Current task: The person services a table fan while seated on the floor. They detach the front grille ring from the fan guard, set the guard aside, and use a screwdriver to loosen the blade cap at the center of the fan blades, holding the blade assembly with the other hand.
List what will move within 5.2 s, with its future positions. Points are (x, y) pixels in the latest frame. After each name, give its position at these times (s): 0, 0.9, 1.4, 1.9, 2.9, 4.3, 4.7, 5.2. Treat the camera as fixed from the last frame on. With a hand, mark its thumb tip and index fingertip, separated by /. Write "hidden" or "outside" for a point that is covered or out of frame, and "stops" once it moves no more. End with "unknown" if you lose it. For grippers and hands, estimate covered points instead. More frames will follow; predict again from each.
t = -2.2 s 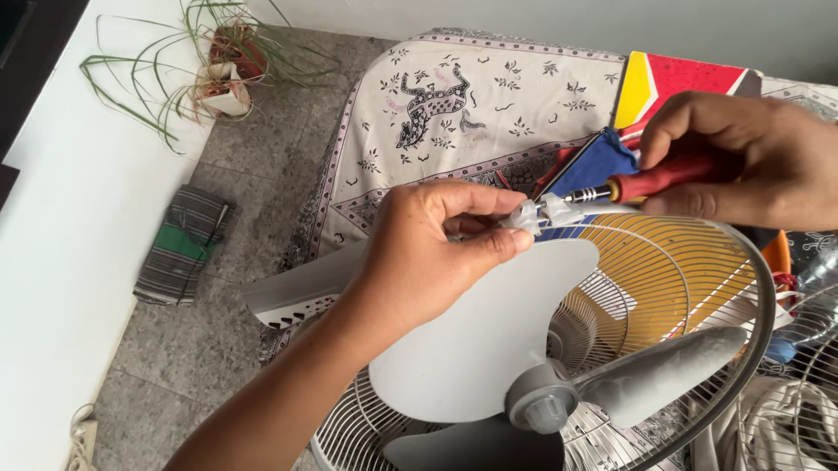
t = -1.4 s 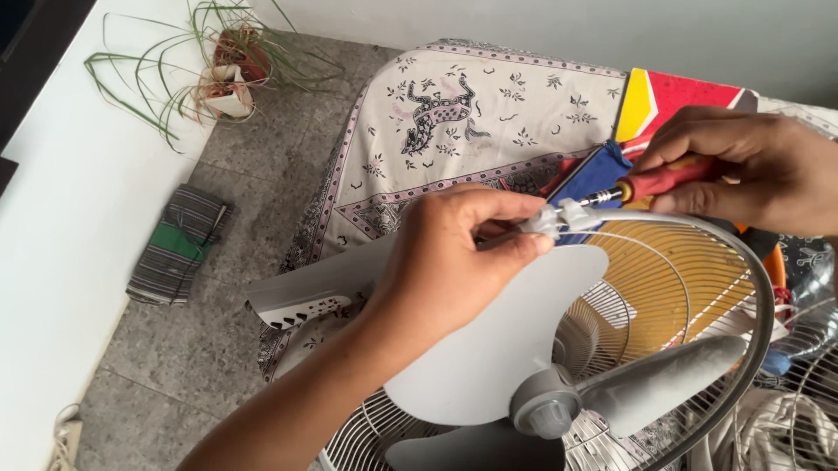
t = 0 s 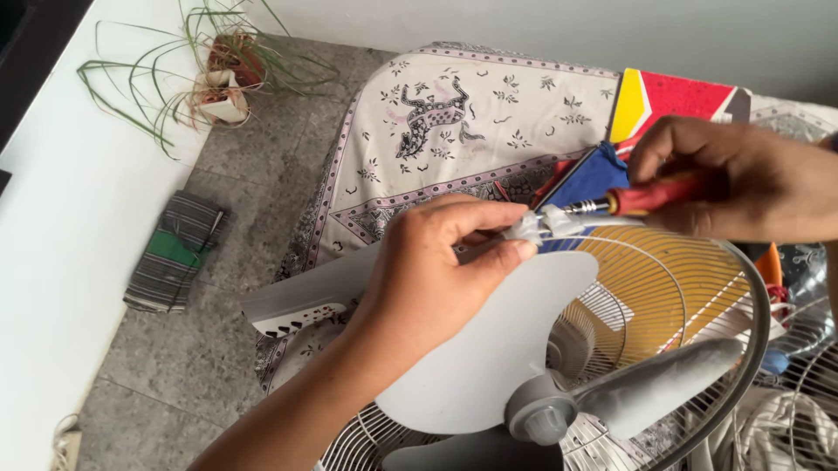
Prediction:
red and yellow screwdriver: (642, 198) (638, 190) (615, 208) (611, 204) (634, 208) (687, 205) (651, 205) (634, 203)
grey fan grille ring: (635, 222) (654, 225) (660, 225) (654, 224) (623, 230) (615, 222) (634, 224) (618, 225)
left hand: (529, 249)/(521, 212) (528, 249)/(521, 214) (529, 252)/(522, 213) (528, 251)/(522, 212) (534, 250)/(528, 214) (568, 245)/(556, 238) (554, 248)/(540, 228) (551, 238)/(525, 218)
right hand: (666, 217)/(640, 182) (660, 214)/(640, 182) (635, 202)/(616, 211) (640, 202)/(621, 202) (635, 234)/(613, 212) (674, 233)/(642, 193) (661, 227)/(632, 197) (638, 221)/(610, 205)

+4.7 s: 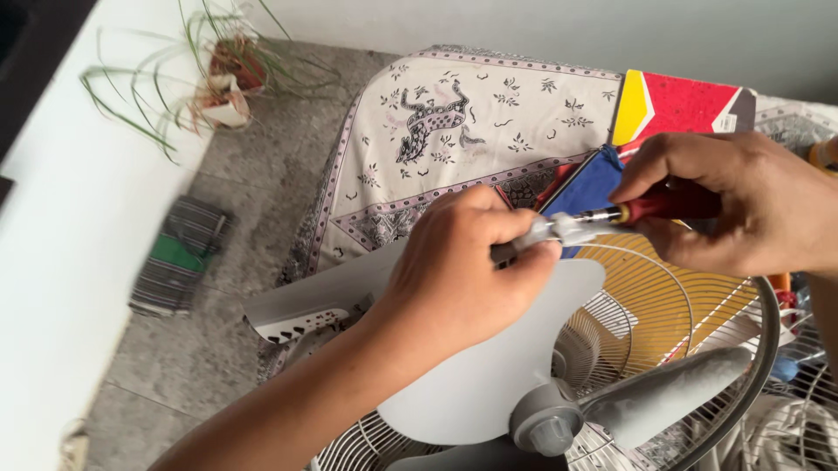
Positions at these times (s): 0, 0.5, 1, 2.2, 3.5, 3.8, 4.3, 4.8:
red and yellow screwdriver: (648, 208) (630, 207) (622, 204) (600, 214) (594, 231) (571, 230) (584, 225) (578, 227)
grey fan grille ring: (628, 229) (613, 230) (605, 232) (628, 251) (620, 252) (624, 251) (622, 249) (608, 251)
left hand: (549, 253)/(535, 233) (546, 244)/(519, 223) (582, 228)/(514, 226) (561, 252)/(519, 237) stops
right hand: (659, 230)/(629, 200) (634, 225)/(605, 210) (624, 227)/(597, 206) (634, 246)/(599, 216) (624, 262)/(604, 213) (612, 225)/(592, 214) (626, 247)/(607, 207) (614, 249)/(609, 200)

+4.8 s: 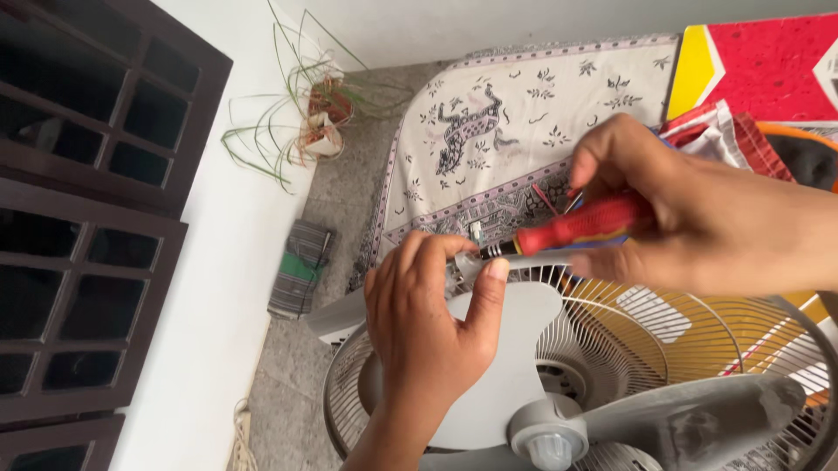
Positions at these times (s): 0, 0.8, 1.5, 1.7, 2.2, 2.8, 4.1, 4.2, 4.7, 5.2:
red and yellow screwdriver: (557, 232) (559, 226) (547, 233) (557, 226) (564, 205) (580, 201) (540, 236) (562, 236) (547, 234) (551, 225)
grey fan grille ring: (557, 259) (566, 255) (580, 252) (565, 252) (589, 245) (582, 248) (570, 257) (552, 262) (588, 253) (530, 250)
left hand: (503, 264)/(467, 252) (504, 260)/(469, 244) (502, 259)/(472, 231) (507, 256)/(464, 223) (515, 251)/(465, 203) (523, 251)/(414, 183) (516, 260)/(389, 201) (515, 259)/(388, 199) (514, 259)/(400, 192) (447, 291)/(439, 235)
right hand: (595, 252)/(590, 200) (600, 246)/(579, 191) (566, 218)/(561, 200) (593, 257)/(582, 214) (600, 211)/(586, 182) (601, 223)/(586, 182) (554, 234)/(566, 220) (572, 262)/(579, 222) (560, 219)/(561, 229) (551, 272)/(556, 236)

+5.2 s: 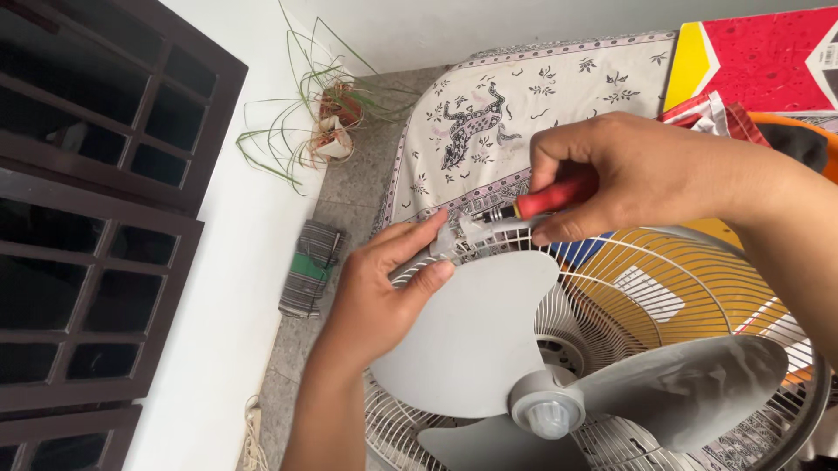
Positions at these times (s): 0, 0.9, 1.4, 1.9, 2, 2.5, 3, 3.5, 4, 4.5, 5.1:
red and yellow screwdriver: (543, 200) (541, 195) (561, 186) (553, 197) (560, 192) (549, 195) (577, 181) (564, 193) (554, 182) (561, 178) (555, 196)
grey fan grille ring: (524, 224) (565, 219) (561, 215) (579, 214) (537, 216) (568, 213) (558, 209) (593, 210) (597, 199) (597, 203) (523, 219)
left hand: (448, 261)/(441, 212) (460, 249)/(459, 217) (460, 245)/(458, 224) (471, 243)/(467, 222) (470, 243)/(467, 221) (471, 241)/(467, 221) (470, 238)/(468, 216) (476, 239)/(472, 216) (475, 228)/(470, 197) (477, 229)/(471, 202) (450, 250)/(467, 207)
right hand: (543, 242)/(548, 210) (549, 202)/(535, 196) (569, 213)/(549, 184) (565, 193)/(557, 197) (568, 204)/(559, 194) (557, 200)/(544, 186) (567, 208)/(553, 186) (553, 181)/(566, 206) (550, 189)/(559, 201) (560, 202)/(543, 187) (541, 228)/(519, 194)

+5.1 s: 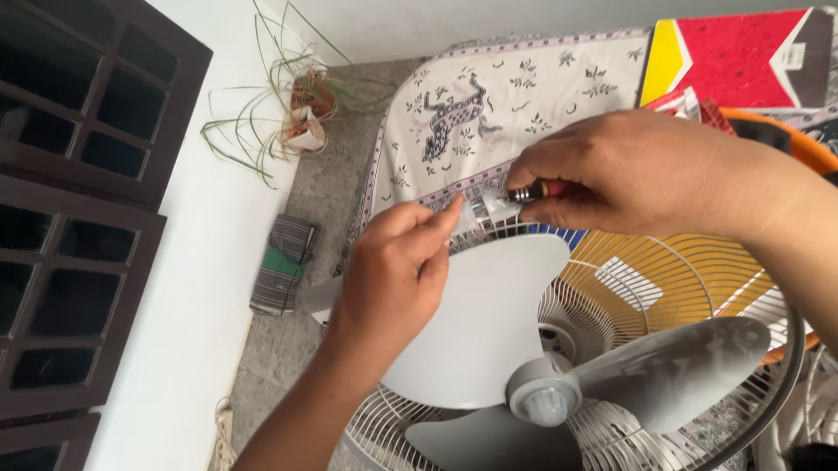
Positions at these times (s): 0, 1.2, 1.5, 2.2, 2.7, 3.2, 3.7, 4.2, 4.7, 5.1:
red and yellow screwdriver: (550, 188) (624, 180) (640, 168) (644, 179) (656, 178) (627, 161) (617, 192) (597, 160) (595, 188) (614, 164)
grey fan grille ring: (517, 212) (591, 202) (596, 198) (577, 201) (577, 205) (597, 204) (600, 205) (606, 205) (611, 206) (620, 198)
left hand: (444, 244)/(461, 200) (490, 237)/(493, 215) (503, 237)/(500, 214) (510, 240)/(506, 216) (505, 243)/(507, 215) (499, 241)/(497, 212) (498, 243)/(499, 212) (496, 239)/(497, 214) (497, 241)/(507, 208) (500, 224)/(523, 193)
right hand: (536, 221)/(514, 187) (634, 209)/(597, 175) (666, 188)/(617, 170) (666, 182)/(632, 168) (667, 200)/(634, 170) (636, 186)/(616, 157) (627, 183)/(625, 192) (616, 184)/(590, 159) (608, 186)/(593, 184) (628, 193)/(602, 159)

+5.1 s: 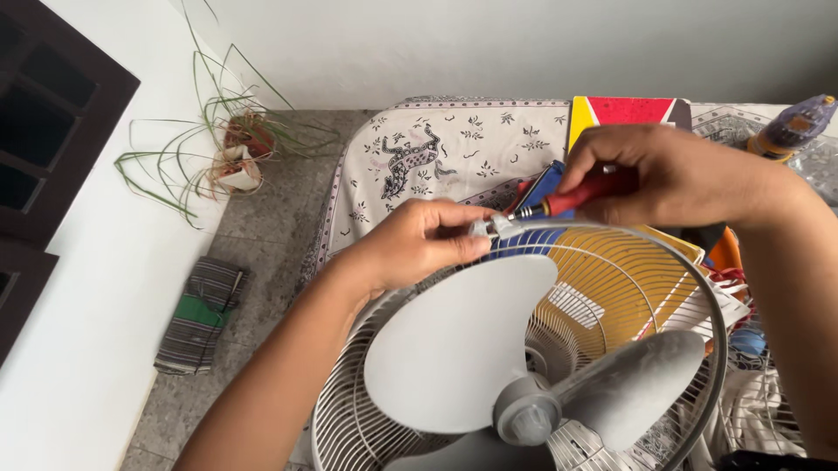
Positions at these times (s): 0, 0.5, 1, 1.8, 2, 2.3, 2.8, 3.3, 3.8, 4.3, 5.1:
red and yellow screwdriver: (576, 196) (565, 199) (552, 211) (548, 215) (546, 217) (533, 206) (519, 229) (521, 249) (463, 260) (471, 257) (475, 261)
grey fan grille ring: (583, 224) (581, 226) (559, 229) (544, 232) (551, 232) (566, 231) (542, 239) (521, 255) (452, 283) (471, 276) (447, 271)
left hand: (486, 246)/(500, 221) (487, 249)/(491, 230) (516, 243)/(481, 210) (514, 243)/(462, 189) (505, 234)/(446, 181) (502, 240)/(443, 189) (503, 246)/(435, 201) (481, 268)/(409, 229) (434, 292)/(364, 252) (430, 291)/(359, 255) (429, 278)/(362, 240)
right hand: (588, 219)/(566, 193) (578, 210)/(555, 196) (569, 214)/(554, 202) (561, 242)/(547, 210) (575, 245)/(544, 212) (577, 221)/(534, 201) (554, 238)/(520, 215) (557, 267)/(515, 235) (514, 277)/(483, 246) (499, 273)/(473, 236) (494, 280)/(483, 252)

